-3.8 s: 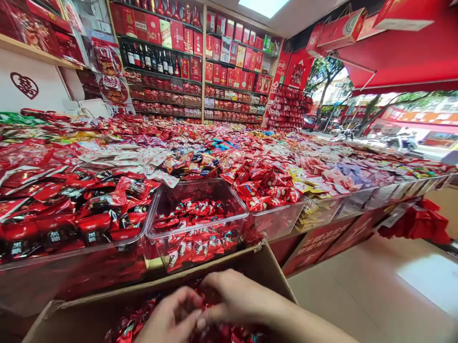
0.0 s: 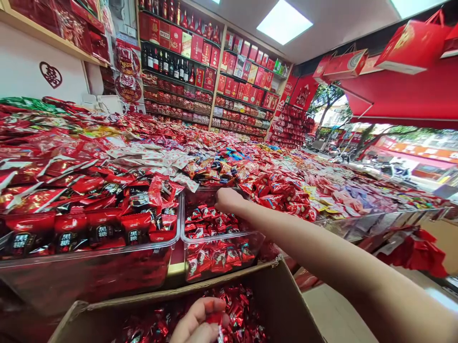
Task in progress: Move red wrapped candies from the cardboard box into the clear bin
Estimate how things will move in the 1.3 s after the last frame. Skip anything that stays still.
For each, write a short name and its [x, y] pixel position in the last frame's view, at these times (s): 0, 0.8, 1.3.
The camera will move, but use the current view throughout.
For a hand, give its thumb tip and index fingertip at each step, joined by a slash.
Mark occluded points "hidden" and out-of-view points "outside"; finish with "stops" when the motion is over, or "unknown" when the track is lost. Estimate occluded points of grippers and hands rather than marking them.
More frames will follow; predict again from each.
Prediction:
right hand: [214, 204]/[217, 202] [233, 335]/[224, 310] [238, 290]/[237, 300]

